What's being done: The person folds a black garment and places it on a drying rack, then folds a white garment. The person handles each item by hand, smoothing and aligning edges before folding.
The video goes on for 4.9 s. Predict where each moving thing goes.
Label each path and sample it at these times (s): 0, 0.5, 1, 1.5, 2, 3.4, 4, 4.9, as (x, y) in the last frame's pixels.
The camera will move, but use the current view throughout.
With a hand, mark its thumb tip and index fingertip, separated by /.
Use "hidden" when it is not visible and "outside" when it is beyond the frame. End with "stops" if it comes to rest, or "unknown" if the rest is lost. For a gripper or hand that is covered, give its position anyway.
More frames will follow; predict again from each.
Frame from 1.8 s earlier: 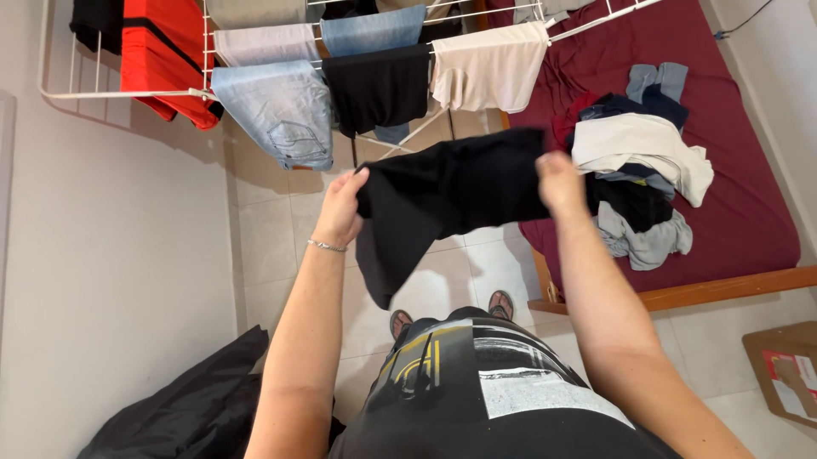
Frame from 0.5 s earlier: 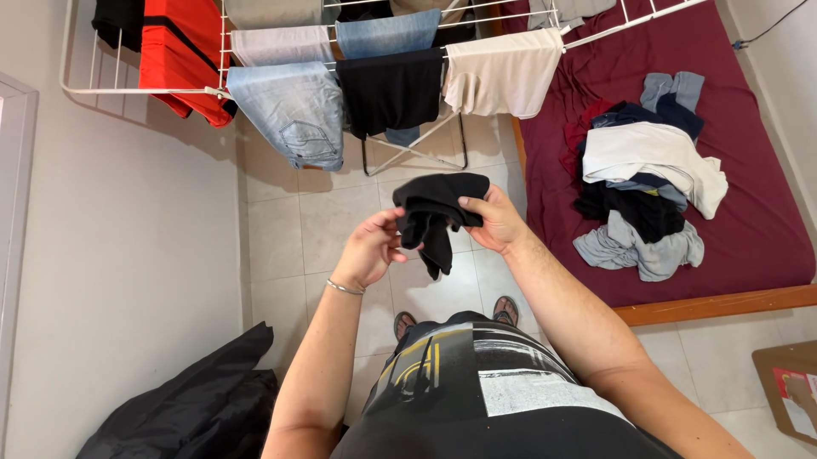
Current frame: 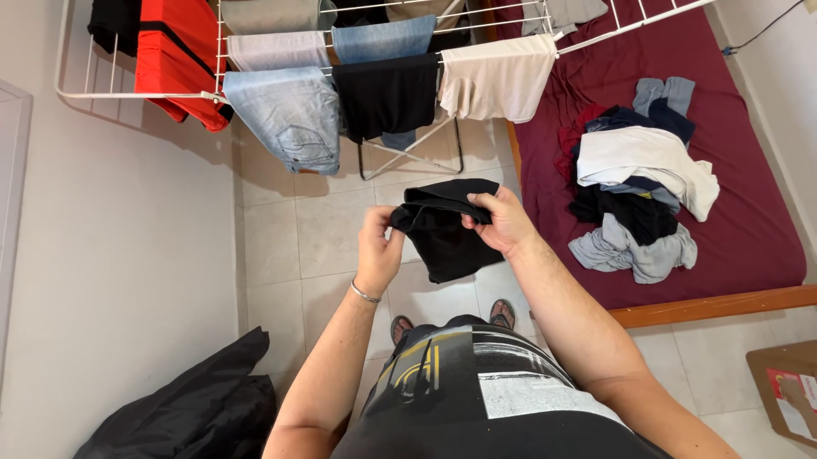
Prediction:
black leggings: (447, 227) (454, 226) (445, 222) (431, 218) (411, 235) (399, 191) (380, 145) outside
left hand: (396, 222)/(399, 212) (437, 257)/(414, 244) (429, 239)/(431, 237) (413, 211)/(411, 212) (392, 223)/(387, 223) (369, 271)/(365, 265) (233, 165)/(228, 141) outside
right hand: (466, 197)/(468, 193) (472, 199)/(475, 199) (468, 197)/(471, 199) (451, 211)/(479, 168) (456, 200)/(462, 197) (347, 134)/(341, 140) (566, 104)/(578, 95) (575, 35)/(590, 18)

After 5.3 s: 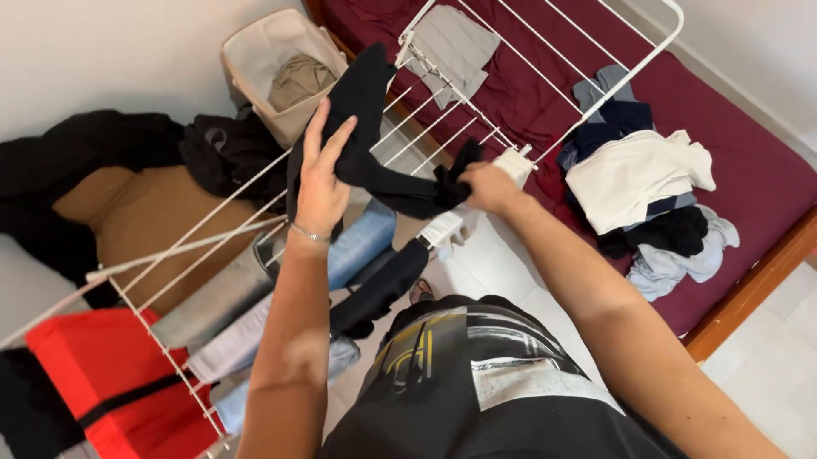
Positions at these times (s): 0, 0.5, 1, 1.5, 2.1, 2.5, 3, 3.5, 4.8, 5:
black leggings: (360, 147) (361, 125) (437, 91) (452, 73) (439, 146) (434, 158) (440, 162) (450, 171) (445, 163) (436, 160)
left hand: (352, 149)/(355, 119) (344, 133)/(353, 105) (391, 143)/(413, 123) (393, 75)/(378, 58) (426, 191)/(423, 195) (442, 221)/(441, 220) (464, 152)/(439, 140) (451, 139)/(434, 154) (406, 203)/(407, 209) (395, 196)/(393, 194)
right hand: (466, 200)/(459, 185) (430, 207)/(444, 195) (527, 60)/(465, 67) (506, 60)/(508, 23) (492, 141)/(492, 139) (493, 154)/(497, 148) (498, 158)/(500, 155) (486, 154)/(485, 150) (486, 103)/(486, 106) (471, 101)/(486, 90)

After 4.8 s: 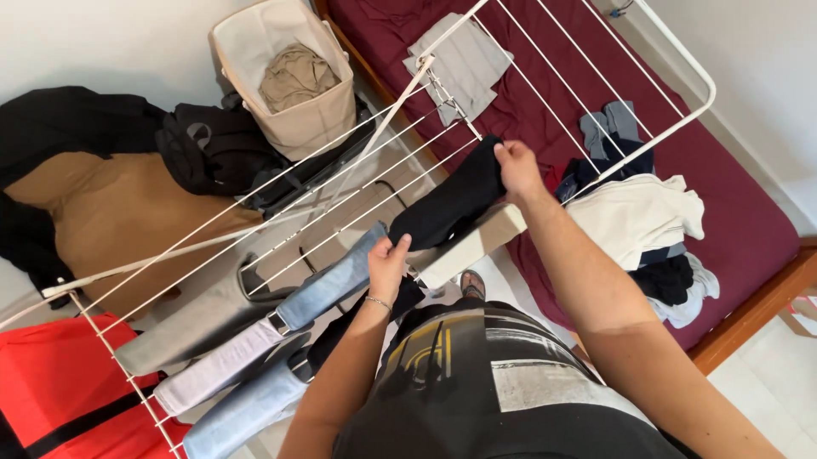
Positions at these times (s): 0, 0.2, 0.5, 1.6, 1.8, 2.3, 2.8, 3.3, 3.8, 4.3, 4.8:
white trousers: (634, 217) (634, 217) (634, 217) (634, 217) (634, 217) (634, 217) (634, 217) (634, 217) (634, 217) (635, 221) (664, 215)
left hand: (404, 241)/(404, 246) (392, 231)/(390, 226) (394, 220)/(405, 222) (409, 235)/(406, 232) (407, 239)/(404, 238) (406, 251)/(404, 247) (403, 246)/(402, 236) (532, 284)/(536, 274) (580, 295)/(572, 277) (579, 255)/(563, 265) (618, 238)/(602, 235)
right hand: (497, 145)/(497, 146) (484, 145)/(500, 133) (477, 167)/(488, 157) (482, 185)/(485, 181) (485, 182)/(483, 177) (514, 192)/(521, 176) (574, 287)/(588, 278) (669, 360)/(678, 353) (711, 355)/(711, 347) (733, 337)/(729, 327) (726, 300)/(722, 292)

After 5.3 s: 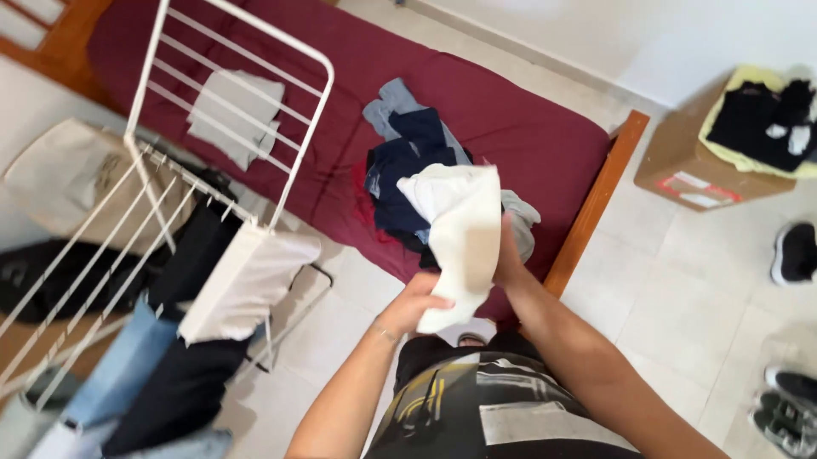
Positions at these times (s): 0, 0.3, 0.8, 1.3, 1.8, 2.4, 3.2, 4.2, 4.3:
white trousers: (460, 240) (464, 272) (368, 365) outside outside outside outside outside outside
left hand: (455, 310)/(456, 300) (438, 385)/(434, 373) (369, 411)/(344, 399) outside outside outside outside outside outside
right hand: (504, 213)/(468, 216) (479, 249)/(451, 243) (395, 345)/(374, 324) (360, 451)/(332, 428) outside outside outside outside outside

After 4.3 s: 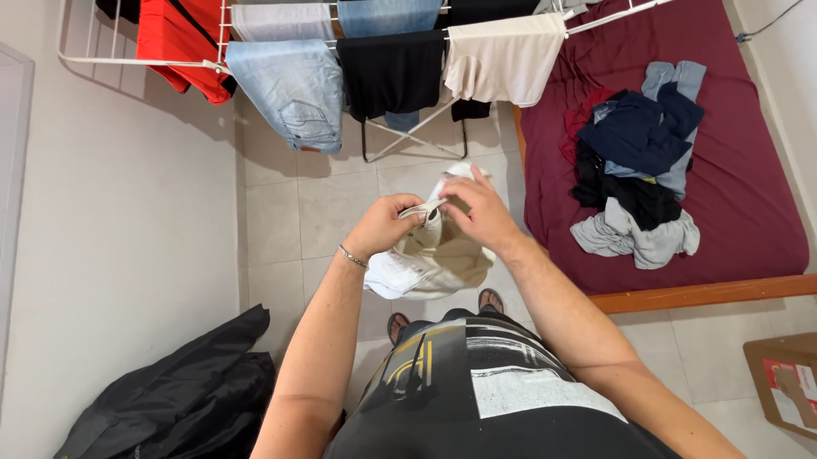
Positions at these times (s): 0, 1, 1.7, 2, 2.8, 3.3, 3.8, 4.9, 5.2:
white trousers: (431, 250) (443, 260) (433, 256) (420, 270) (385, 261) (338, 224) (341, 168) (350, 126) (335, 129)
left hand: (423, 219)/(429, 216) (418, 207)/(421, 218) (400, 202)/(408, 211) (419, 214)/(417, 215) (379, 230)/(377, 227) (352, 197)/(341, 180) (328, 142)/(325, 141) (343, 110)/(337, 107) (334, 101)/(337, 107)
right hand: (439, 208)/(440, 197) (427, 215)/(426, 209) (436, 207)/(439, 205) (431, 225)/(427, 221) (372, 215)/(368, 225) (350, 163)/(342, 172) (317, 116)/(317, 132) (323, 73)/(318, 79) (310, 66)/(306, 76)

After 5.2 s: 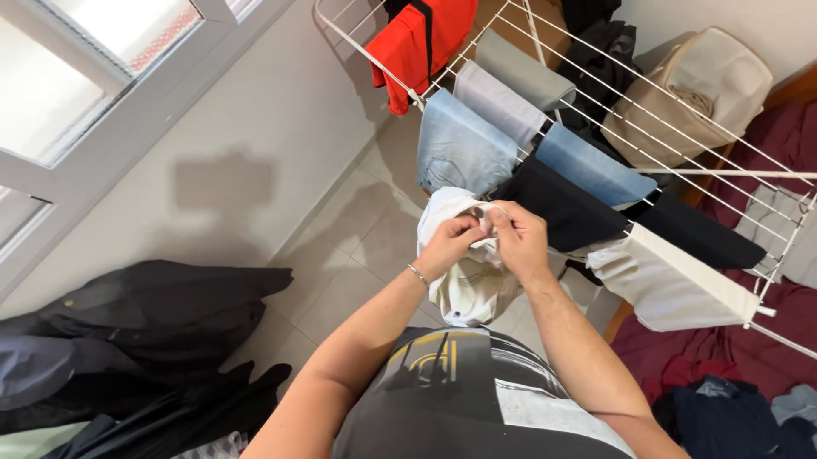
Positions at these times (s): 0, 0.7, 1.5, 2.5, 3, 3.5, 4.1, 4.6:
white trousers: (466, 259) (436, 265) (402, 294) (393, 279) (399, 292) (393, 311) (381, 292) (390, 297)
left hand: (485, 228)/(483, 233) (456, 238)/(456, 242) (402, 241)/(400, 242) (395, 283)/(394, 293) (395, 294)/(404, 278) (413, 278)/(410, 276) (394, 239)/(385, 238) (388, 263)/(377, 267)
right hand: (492, 206)/(482, 209) (468, 211)/(459, 211) (418, 246)/(427, 232) (394, 294)/(404, 261) (407, 296)/(407, 291) (416, 293)/(420, 297) (405, 301)/(407, 303) (419, 298)/(417, 304)

